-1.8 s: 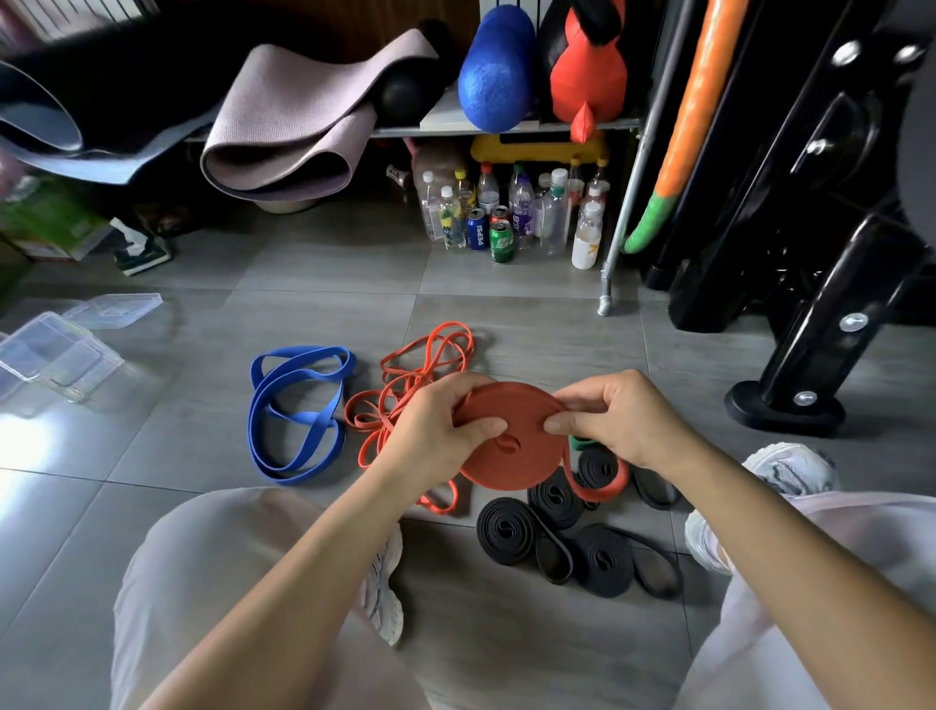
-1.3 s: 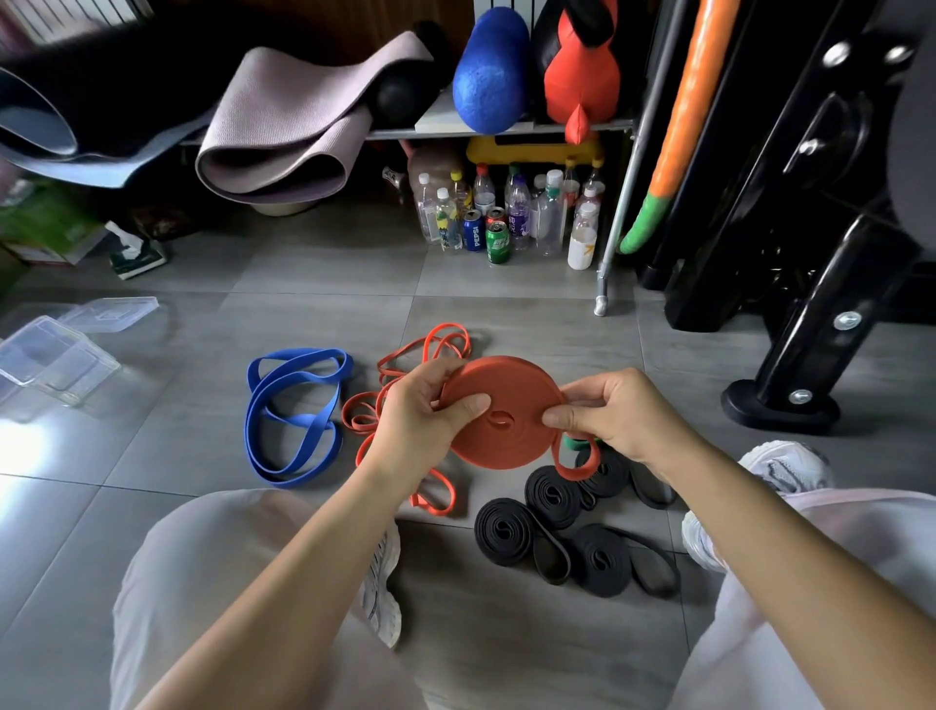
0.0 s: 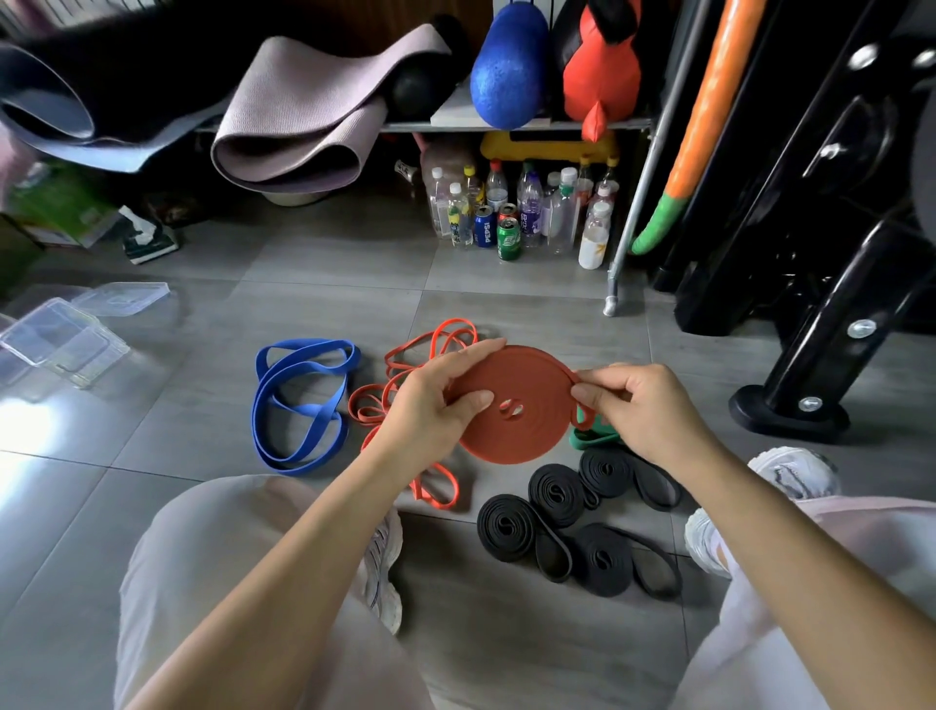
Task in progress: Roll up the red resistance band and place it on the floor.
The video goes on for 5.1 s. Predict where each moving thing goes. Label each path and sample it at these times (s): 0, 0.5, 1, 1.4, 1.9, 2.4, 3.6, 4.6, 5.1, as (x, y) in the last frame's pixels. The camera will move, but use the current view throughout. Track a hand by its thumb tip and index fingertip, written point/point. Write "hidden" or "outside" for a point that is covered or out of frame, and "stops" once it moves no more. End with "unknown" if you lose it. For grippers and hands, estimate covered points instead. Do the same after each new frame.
red resistance band: (512, 405) (559, 377) (601, 373) (566, 360) (559, 388) (552, 380) (554, 388) stops
red resistance band: (385, 398) (385, 398) (385, 398) (385, 398) (385, 398) (385, 398) (425, 418) (423, 313) (393, 250)
left hand: (486, 393)/(505, 336) (539, 362)/(541, 317) (569, 353)/(575, 340) (542, 356)/(548, 352) (542, 382)/(545, 384) (513, 456)/(512, 444) (455, 457)/(448, 428) (179, 72)/(165, 43) (212, 175)/(214, 155)
right hand: (571, 390)/(562, 373) (597, 365)/(596, 355) (628, 372)/(627, 373) (585, 355)/(588, 365) (576, 393)/(590, 386) (547, 394)/(550, 385) (468, 447)/(468, 445) (385, 380)/(397, 382) (276, 194)/(284, 242)

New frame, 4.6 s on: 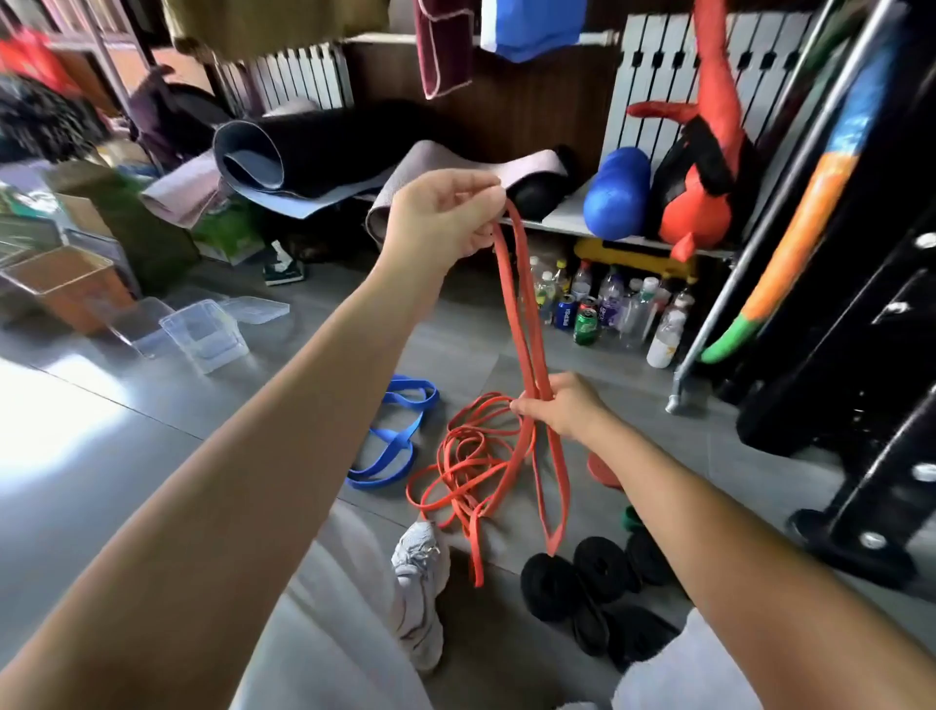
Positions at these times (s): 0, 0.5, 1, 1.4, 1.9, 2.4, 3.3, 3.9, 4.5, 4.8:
red resistance band: (529, 366) (522, 314) (527, 280) (529, 363) (520, 367) (546, 450) (498, 516) (524, 480) (536, 482) (534, 471)
left hand: (495, 201)/(498, 189) (480, 250)/(482, 240) (560, 437)/(544, 436) (478, 351)/(480, 369) (525, 296)/(518, 299) (479, 530)/(462, 467) (502, 463)/(503, 453) (493, 438)/(500, 428) (539, 489)/(526, 471) (530, 487)/(530, 473)
right hand: (510, 406)/(519, 409) (510, 267)/(514, 295) (520, 161)/(510, 193) (560, 344)/(564, 324) (524, 320)/(537, 323) (522, 369)/(524, 366) (504, 494)/(497, 456) (512, 465)/(509, 451) (532, 481)/(518, 474) (532, 486)/(538, 462)

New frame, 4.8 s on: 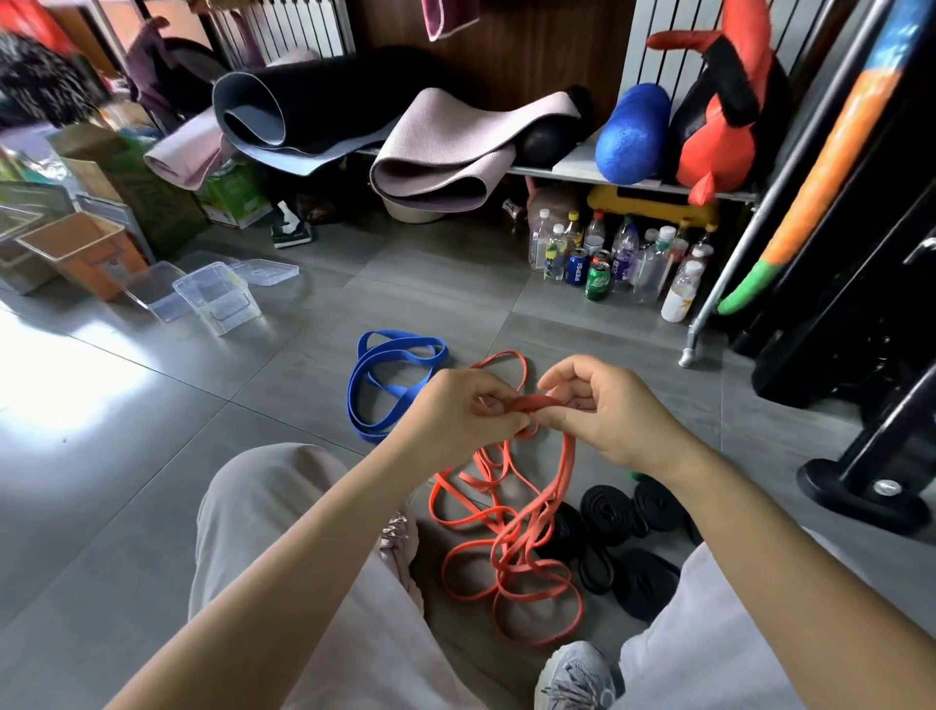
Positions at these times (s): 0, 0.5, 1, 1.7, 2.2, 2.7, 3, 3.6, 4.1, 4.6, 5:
red resistance band: (538, 414) (534, 416) (536, 393) (538, 408) (536, 424) (543, 391) (540, 414) (539, 393) (546, 380) (545, 401) (550, 383)
left hand: (528, 418)/(528, 405) (524, 424)/(523, 405) (526, 401)/(536, 384) (523, 407)/(532, 394) (525, 429)/(535, 408) (536, 398)/(541, 383) (542, 408)/(552, 393) (528, 394)/(526, 383) (533, 383)/(537, 367) (535, 394)/(537, 379) (535, 387)/(545, 378)
right hand: (529, 417)/(536, 392) (528, 425)/(518, 405) (540, 404)/(540, 388) (538, 427)/(537, 408) (532, 437)/(518, 425) (543, 412)/(544, 394) (534, 430)/(526, 421) (543, 417)/(546, 396) (554, 408)/(557, 385) (547, 414)/(547, 391) (551, 409)/(558, 386)

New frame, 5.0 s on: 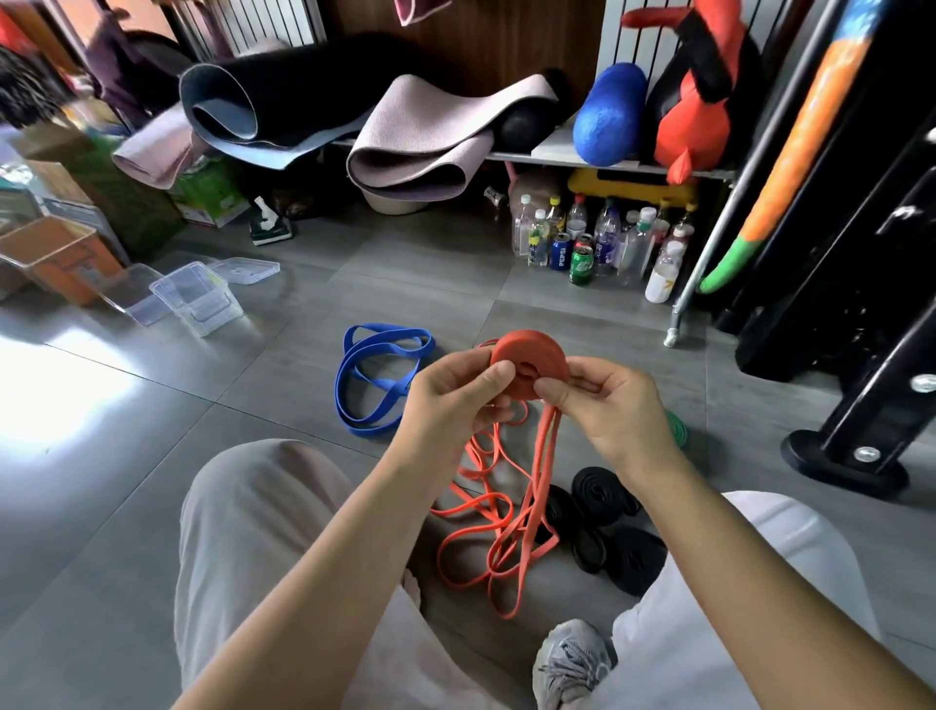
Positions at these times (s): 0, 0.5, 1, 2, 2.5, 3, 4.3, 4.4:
red resistance band: (528, 365) (521, 386) (520, 347) (525, 372) (508, 369) (514, 359) (513, 364) (514, 374)
left hand: (513, 369)/(523, 360) (515, 387)/(529, 349) (515, 363)/(506, 343) (511, 380)/(505, 354) (488, 373)/(510, 330) (505, 370)/(495, 336) (499, 367)/(528, 303) (495, 359)/(542, 323)
right hand: (531, 390)/(536, 367) (528, 402)/(517, 385) (531, 375)/(531, 352) (538, 390)/(537, 367) (524, 394)/(525, 366) (532, 381)/(536, 354) (529, 375)/(525, 343) (523, 379)/(519, 345)

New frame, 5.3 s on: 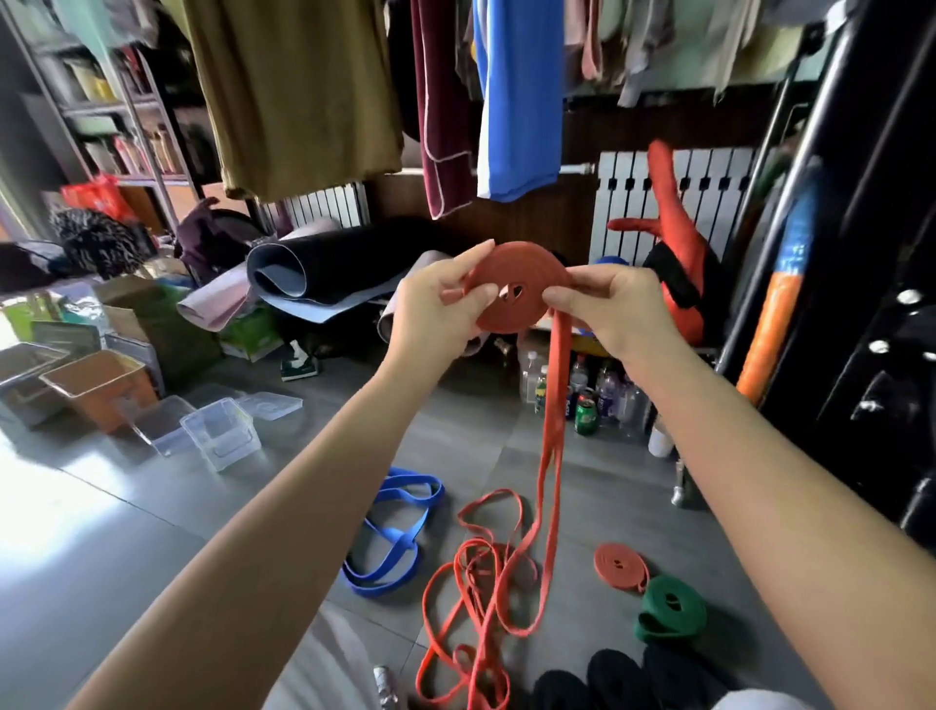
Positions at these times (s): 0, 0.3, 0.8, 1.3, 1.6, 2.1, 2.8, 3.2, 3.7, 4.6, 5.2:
red resistance band: (518, 287) (516, 273) (517, 439) (500, 428) (503, 439) (502, 470) (484, 500) (497, 538) (511, 557) (526, 565) (499, 553)
left hand: (491, 285)/(489, 230) (497, 279)/(488, 233) (501, 425)/(545, 399) (487, 419)/(502, 370) (493, 431)/(501, 394) (495, 445)/(499, 435) (476, 481)/(497, 456) (490, 536)/(491, 493) (495, 543)/(510, 505) (505, 556)/(518, 512) (490, 540)/(514, 499)
right hand: (540, 293)/(543, 274) (538, 293)/(541, 278) (530, 438)/(525, 421) (534, 443)/(531, 423) (532, 450)/(528, 427) (522, 475)/(522, 457) (509, 503)/(504, 478) (514, 543)/(508, 519) (535, 574)/(530, 549) (550, 574)/(546, 542) (556, 603)/(554, 592)

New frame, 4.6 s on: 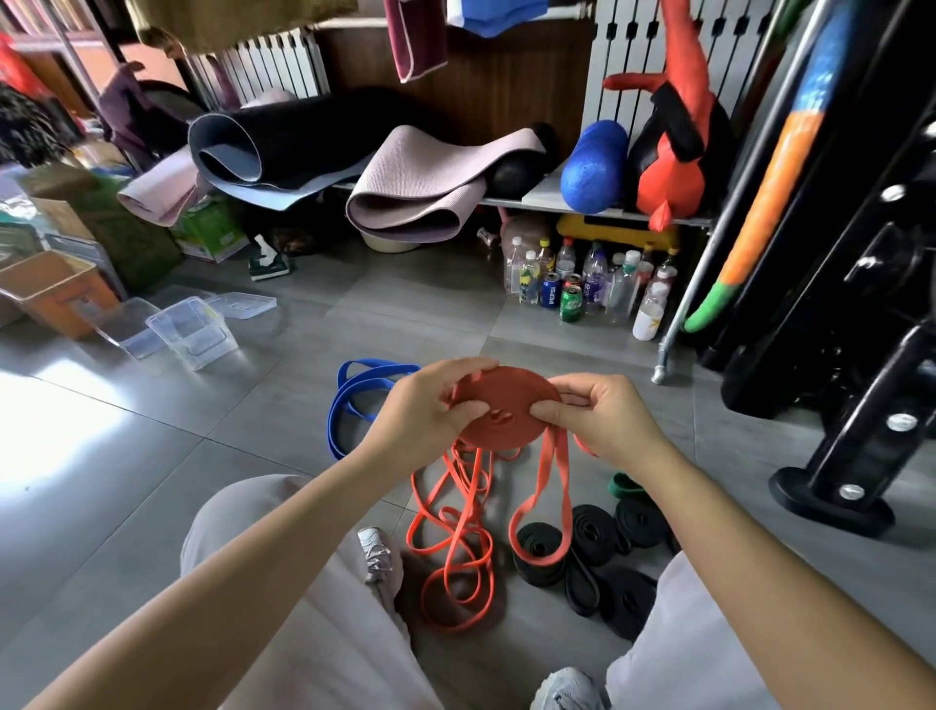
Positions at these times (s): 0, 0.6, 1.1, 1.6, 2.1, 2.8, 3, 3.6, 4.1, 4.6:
red resistance band: (503, 408) (475, 401) (408, 307) (421, 335) (365, 332) (363, 340) (363, 342) (448, 389) (445, 402) (465, 393)
left hand: (481, 403)/(495, 358) (465, 385)/(490, 343) (405, 296)/(413, 234) (411, 321)/(434, 272) (350, 316)/(370, 272) (347, 323)/(364, 284) (351, 324)/(368, 285) (432, 368)/(463, 335) (434, 386)/(461, 351) (456, 384)/(461, 342)
right hand: (528, 415)/(525, 386) (535, 448)/(533, 436) (571, 487)/(563, 487) (468, 398)/(464, 378) (537, 460)/(538, 459) (582, 486)/(579, 479) (595, 480)/(586, 478) (511, 433)/(514, 410) (466, 403)/(466, 377) (491, 400)/(488, 377)

